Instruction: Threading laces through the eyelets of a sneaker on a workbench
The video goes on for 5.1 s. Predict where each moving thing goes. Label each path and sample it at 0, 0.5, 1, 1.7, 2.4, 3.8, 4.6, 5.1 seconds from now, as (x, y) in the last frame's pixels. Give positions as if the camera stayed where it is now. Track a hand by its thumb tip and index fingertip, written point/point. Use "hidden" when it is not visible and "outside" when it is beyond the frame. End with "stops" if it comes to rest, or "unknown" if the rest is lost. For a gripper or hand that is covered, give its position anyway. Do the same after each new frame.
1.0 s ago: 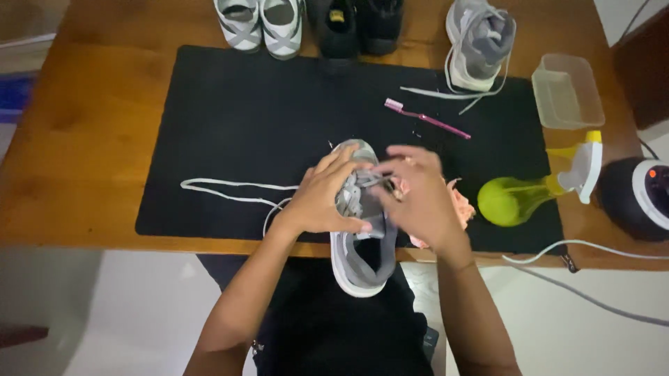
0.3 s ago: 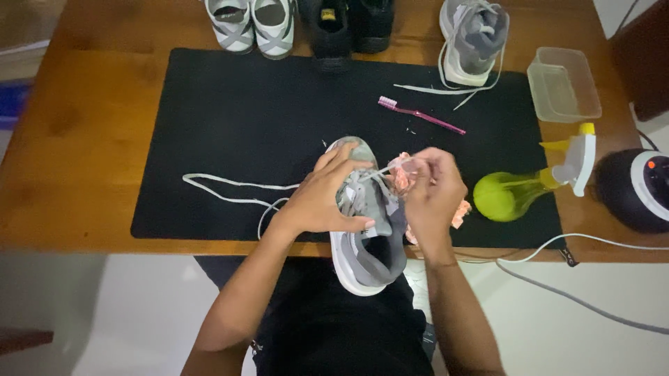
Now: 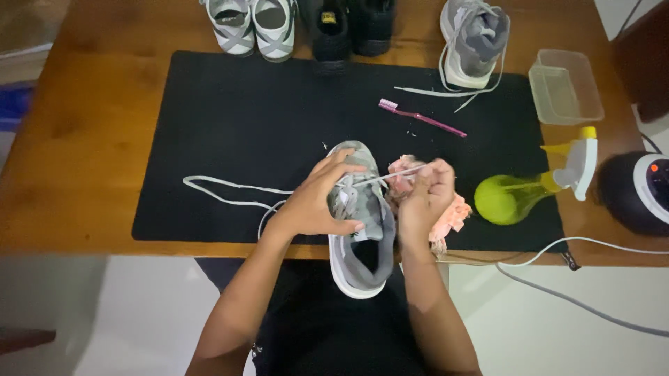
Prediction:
light grey shoelace: (372, 180) (371, 186) (371, 184) (365, 184) (363, 182) (361, 180) (356, 170) (342, 171)
left hand: (361, 232)/(366, 170) (356, 227)/(362, 171) (344, 214)/(364, 174) (332, 212)/(361, 176) (343, 188)/(357, 178) (346, 185)/(356, 180) (336, 170)/(344, 162) (334, 174)/(318, 171)
right hand: (429, 167)/(428, 167) (434, 179)/(432, 179) (435, 177)/(436, 176) (434, 160)/(429, 154) (377, 163)/(376, 169) (418, 152)/(406, 180) (408, 149)/(424, 133) (357, 181)/(357, 183)

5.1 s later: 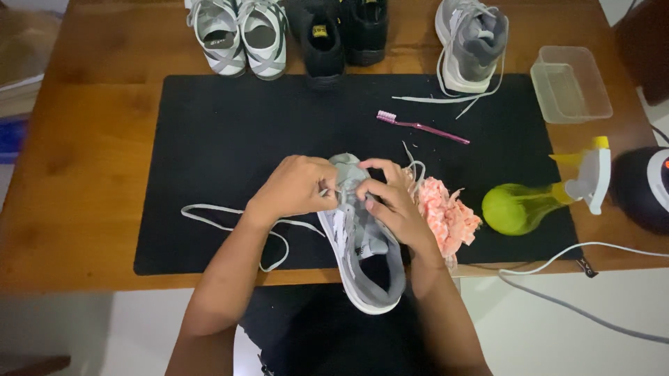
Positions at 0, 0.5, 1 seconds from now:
left hand: (337, 196)/(321, 194) (328, 180)/(324, 175) (310, 183)/(309, 161)
right hand: (362, 204)/(362, 203) (367, 197)/(357, 194) (401, 226)/(393, 209)

